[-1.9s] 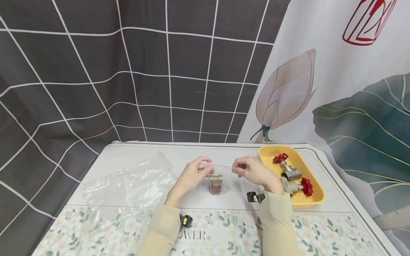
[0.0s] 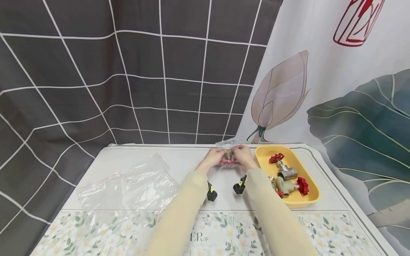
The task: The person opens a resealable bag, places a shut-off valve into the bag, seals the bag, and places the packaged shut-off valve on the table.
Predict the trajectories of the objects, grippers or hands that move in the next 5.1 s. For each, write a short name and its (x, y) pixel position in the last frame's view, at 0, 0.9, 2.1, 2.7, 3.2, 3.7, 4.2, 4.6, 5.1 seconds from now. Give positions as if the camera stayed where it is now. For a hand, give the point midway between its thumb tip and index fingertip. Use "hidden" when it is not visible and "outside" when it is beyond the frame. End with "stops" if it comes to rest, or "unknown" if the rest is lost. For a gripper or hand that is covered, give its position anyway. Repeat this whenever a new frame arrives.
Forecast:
clear resealable plastic bag: (156, 190) (156, 190) (156, 190) (156, 190) (156, 190) (158, 191) (166, 192) (175, 188) (181, 185)
left hand: (228, 153) (230, 153) (224, 157) (186, 164) (157, 170) (153, 181) (163, 185) (175, 177) (182, 172)
right hand: (236, 150) (241, 155) (235, 147) (216, 163) (198, 173) (186, 179) (186, 180) (193, 177) (200, 176)

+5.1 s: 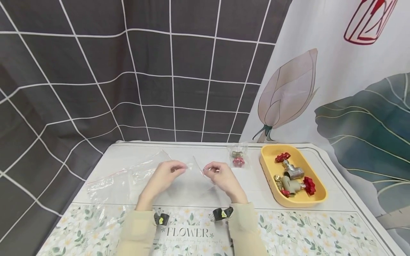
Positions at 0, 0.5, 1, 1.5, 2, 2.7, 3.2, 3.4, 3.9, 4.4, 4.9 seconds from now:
clear resealable plastic bag: (190, 181) (199, 176) (209, 175) (214, 173) (216, 175) (211, 176) (209, 177) (209, 177) (209, 175) (208, 177) (206, 177)
left hand: (188, 170) (194, 164) (211, 164) (210, 170) (207, 172) (204, 160) (206, 163) (207, 166) (206, 165) stops
right hand: (206, 173) (216, 168) (220, 164) (226, 164) (230, 164) (226, 165) (226, 166) (226, 166) (228, 163) (242, 160) (270, 157)

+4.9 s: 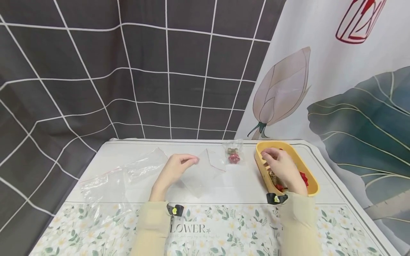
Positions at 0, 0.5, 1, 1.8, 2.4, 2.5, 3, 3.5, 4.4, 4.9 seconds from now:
brass shut-off valve with red handle: (274, 178) (274, 178) (274, 178) (275, 179) (275, 175) (273, 171) (268, 153) (249, 145) (216, 153) (211, 158)
right hand: (265, 153) (281, 156) (276, 163) (273, 175) (274, 170) (274, 166) (272, 148) (258, 140) (225, 148) (218, 155)

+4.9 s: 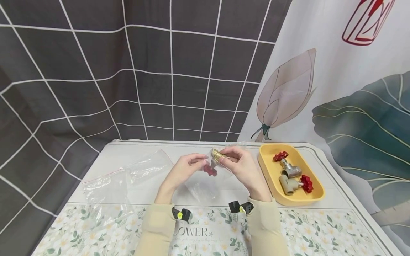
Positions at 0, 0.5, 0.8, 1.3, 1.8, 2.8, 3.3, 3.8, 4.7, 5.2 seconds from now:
brass shut-off valve with red handle: (214, 161) (210, 168) (207, 172) (203, 166) (212, 182) (217, 186) stops
left hand: (210, 161) (213, 161) (213, 162) (207, 155) (207, 160) (205, 162) (202, 161) (202, 163) (206, 165) (206, 166)
right hand: (221, 157) (217, 164) (220, 161) (223, 171) (228, 170) (230, 169) (229, 163) (222, 161) (206, 167) (206, 168)

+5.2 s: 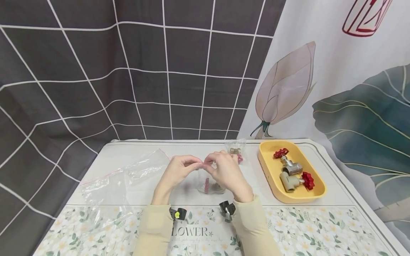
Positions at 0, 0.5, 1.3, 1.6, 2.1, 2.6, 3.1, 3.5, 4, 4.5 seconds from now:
right hand: (205, 167) (208, 168) (210, 170) (209, 169) (213, 169) (215, 170) (217, 172) stops

